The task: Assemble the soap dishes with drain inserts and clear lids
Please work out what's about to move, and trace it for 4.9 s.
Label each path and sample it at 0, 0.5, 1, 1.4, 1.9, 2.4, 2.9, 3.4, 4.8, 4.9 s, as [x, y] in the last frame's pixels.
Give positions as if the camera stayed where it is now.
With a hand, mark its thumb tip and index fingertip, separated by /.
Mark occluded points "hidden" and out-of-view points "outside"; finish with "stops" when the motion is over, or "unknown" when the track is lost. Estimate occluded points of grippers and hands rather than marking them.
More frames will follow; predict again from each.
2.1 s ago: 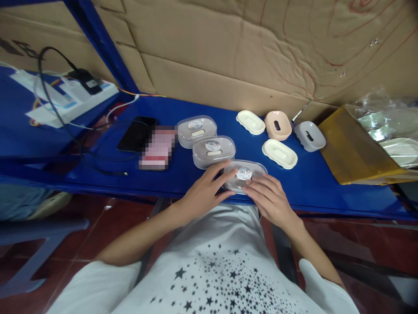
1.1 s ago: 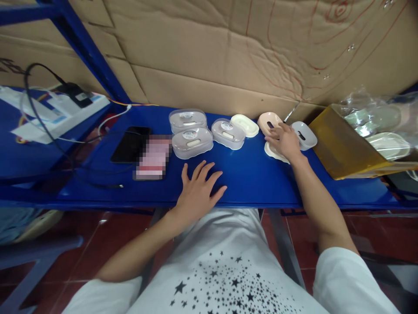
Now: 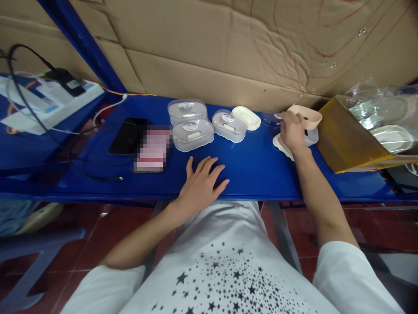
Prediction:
gray slotted drain insert: [312, 135] [312, 135] [312, 135] [312, 135] [312, 135] [307, 131] [241, 169] [236, 164] [240, 174] [240, 174]
peach slotted drain insert: [305, 116] [295, 117] stops
cream soap dish base: [246, 118] [246, 118] [252, 138] [253, 155] [243, 177] [239, 173] hidden hidden hidden hidden
cream soap dish base: [282, 146] [282, 146] [282, 146] [287, 152] [288, 154] [282, 154] [282, 154] [282, 154] [262, 149] [258, 155]
left hand: [225, 179]/[225, 168] [226, 179]/[225, 168] [226, 179]/[226, 164] [228, 186]/[238, 172] [229, 187]/[236, 177] [229, 187]/[231, 175] [229, 186]/[231, 160] [229, 184]/[230, 165] [229, 193]/[229, 174] [229, 193]/[229, 173]
right hand: [282, 123]/[277, 117] [256, 134]/[255, 121] [252, 152]/[250, 149] [280, 161]/[274, 149] [284, 171]/[281, 158] [303, 143]/[308, 137] [267, 185]/[259, 180] [256, 181]/[245, 176] [274, 157]/[270, 156] [283, 144]/[276, 141]

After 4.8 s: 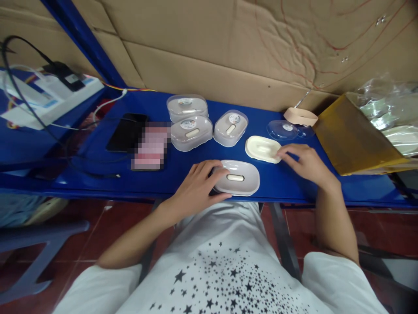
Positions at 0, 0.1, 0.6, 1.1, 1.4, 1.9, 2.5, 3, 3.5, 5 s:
gray slotted drain insert: [236, 178] [236, 178] [238, 177] [238, 178] [236, 179] [236, 179] [235, 178] [232, 175] [215, 151] [212, 152]
peach slotted drain insert: [300, 116] [300, 116] [300, 116] [300, 116] [300, 116] [300, 116] [300, 116] [300, 116] [300, 116] [304, 132]
clear lid with sticker: [283, 130] [283, 130] [297, 148] [238, 174] [237, 176] [237, 176] [236, 175] [232, 171] [215, 148] [213, 148]
left hand: [229, 194]/[229, 174] [229, 193]/[229, 173] [227, 192]/[231, 170] [229, 197]/[232, 165] [229, 198]/[234, 171] [230, 199]/[236, 167] [226, 195]/[231, 176] [220, 187]/[225, 174] [216, 174]/[227, 160] [231, 193]/[235, 188]
right hand: [277, 157]/[272, 155] [287, 144]/[279, 140] [296, 163]/[300, 148] [250, 194]/[241, 177] [246, 200]/[240, 185] [250, 197]/[250, 175] [249, 197]/[241, 183] [252, 191]/[249, 171] [277, 150]/[273, 135] [302, 137]/[301, 136]

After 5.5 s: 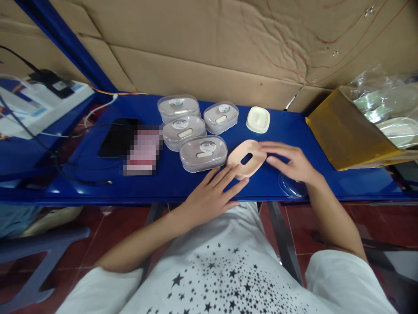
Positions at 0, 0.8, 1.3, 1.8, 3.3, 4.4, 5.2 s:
gray slotted drain insert: [204, 154] [204, 154] [204, 154] [208, 153] [244, 136] [244, 136] [261, 129]
peach slotted drain insert: [247, 159] [233, 172] [258, 149] [255, 172] [224, 177] [207, 168] [239, 157]
cream soap dish base: [258, 120] [256, 135] [261, 161] [244, 187] hidden hidden [240, 174]
clear lid with sticker: [204, 151] [204, 151] [204, 151] [208, 150] [245, 133] stops
clear lid with sticker: [293, 184] [293, 184] [302, 162] [307, 160] [273, 167] [217, 164] [241, 150]
left hand: [237, 200]/[245, 180] [228, 197]/[227, 190] [252, 160]/[257, 152] [202, 172]/[215, 158] [216, 191]/[222, 180] [211, 183]/[208, 164] [241, 150]/[240, 142]
right hand: [270, 158]/[259, 152] [263, 147]/[251, 143] [297, 167]/[293, 151] [268, 186]/[257, 173] [276, 183]/[280, 163] [244, 168]/[236, 143] [257, 144]/[252, 130]

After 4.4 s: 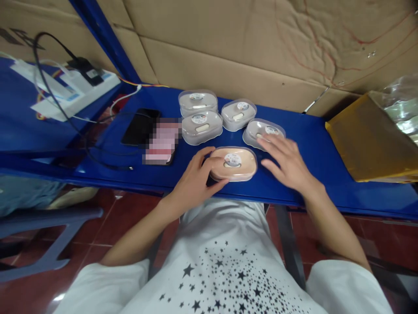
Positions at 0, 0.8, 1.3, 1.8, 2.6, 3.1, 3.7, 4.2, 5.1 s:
gray slotted drain insert: [263, 135] [282, 130] [302, 126] [342, 135] stops
peach slotted drain insert: [233, 164] [264, 156] [266, 157] [267, 141] [274, 148] stops
cream soap dish base: hidden hidden [284, 132] [303, 131] stops
clear lid with sticker: [233, 161] [256, 150] [256, 134] hidden hidden hidden hidden hidden hidden
gray slotted drain insert: [238, 116] [238, 116] [238, 116] [238, 116] [238, 114] [238, 113] [245, 101] [275, 109] [284, 107]
gray slotted drain insert: [202, 128] [202, 128] [202, 128] [202, 128] [218, 134] [231, 134] [242, 128] [233, 144] [233, 144]
clear lid with sticker: [201, 124] [201, 124] [201, 124] [201, 124] [219, 128] [218, 115] hidden hidden hidden
clear lid with sticker: [198, 99] [198, 99] [198, 99] [198, 99] [198, 99] [198, 99] [198, 99] [216, 98] hidden
left hand: [225, 180]/[224, 161] [258, 150]/[256, 142] [261, 162]/[264, 157] [244, 132]/[247, 131] [228, 136]/[228, 113] [237, 137]/[234, 131] [239, 136]/[244, 127] [211, 103]/[218, 90] [209, 92]/[208, 100]
right hand: [259, 168]/[254, 142] [273, 145]/[269, 130] [288, 133]/[286, 124] [270, 146]/[265, 134] unknown

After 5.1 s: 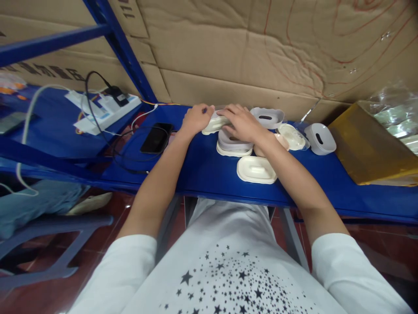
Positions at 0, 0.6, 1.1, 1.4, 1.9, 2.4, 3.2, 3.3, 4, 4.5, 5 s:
peach slotted drain insert: [280, 142] [280, 142] [280, 142] [280, 142] [280, 142] [280, 142] [280, 142] [280, 142] [242, 168] [247, 172] [251, 169]
cream soap dish base: [257, 170] [257, 170] [257, 170] [257, 170] [257, 170] [257, 170] [263, 172] [255, 176] hidden hidden [251, 188]
gray slotted drain insert: [234, 142] [234, 142] [234, 142] [234, 142] [241, 150] [238, 128] [217, 135] stops
gray slotted drain insert: [210, 115] [220, 123] [228, 110] [234, 112] stops
cream soap dish base: [214, 125] [219, 130] [223, 120] [220, 128] [204, 120] stops
left hand: [213, 107]/[212, 113] [217, 109]/[222, 104] [229, 113]/[220, 92] [227, 125]/[219, 97] [240, 164]/[244, 149] [231, 127]/[235, 123] [249, 197]/[260, 180] [244, 196]/[252, 185] [233, 195]/[239, 175] [237, 192]/[247, 178] [242, 192]/[242, 185]
right hand: [224, 127]/[215, 114] [223, 134]/[224, 130] [229, 102]/[229, 109] [239, 94]/[239, 101] [254, 88]/[254, 92] [264, 134]/[260, 129] [268, 194]/[259, 174] [274, 177]/[264, 159] [240, 194]/[228, 184] [282, 169]/[279, 151] [264, 188]/[261, 176]

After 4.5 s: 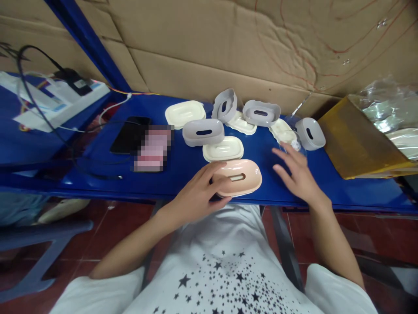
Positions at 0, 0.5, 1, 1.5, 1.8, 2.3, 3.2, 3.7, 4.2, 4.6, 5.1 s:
gray slotted drain insert: [310, 133] [310, 133] [310, 133] [310, 133] [310, 133] [310, 133] [310, 133] [311, 130] [296, 178] [217, 176] [230, 148]
peach slotted drain insert: [238, 177] [243, 172] [240, 178] [239, 175] [235, 174] [231, 175] [231, 175] [263, 161] [265, 139] stops
clear lid with sticker: [291, 146] [291, 146] [293, 152] [264, 167] [238, 172] [233, 173] [233, 173] [263, 158] [266, 136] stops
cream soap dish base: [223, 149] [223, 149] [223, 149] [223, 149] [223, 149] [223, 149] [223, 149] [223, 149] [223, 149] [223, 142] [234, 165]
left hand: [227, 194]/[238, 179] [233, 195]/[233, 188] [229, 202]/[232, 190] [228, 196]/[233, 173] [227, 195]/[235, 184] [227, 200]/[229, 188] [224, 192]/[230, 185] [245, 183]/[256, 171] [237, 190]/[250, 162] [214, 198]/[220, 190] [218, 169]/[226, 161]
right hand: [274, 168]/[272, 149] [256, 189]/[253, 176] [273, 175]/[274, 155] [274, 190]/[277, 169] [259, 188]/[250, 182] [248, 194]/[239, 180] [253, 190]/[244, 174] [289, 150]/[286, 142] [303, 200]/[295, 187] [249, 164]/[231, 150] [252, 172]/[250, 156]

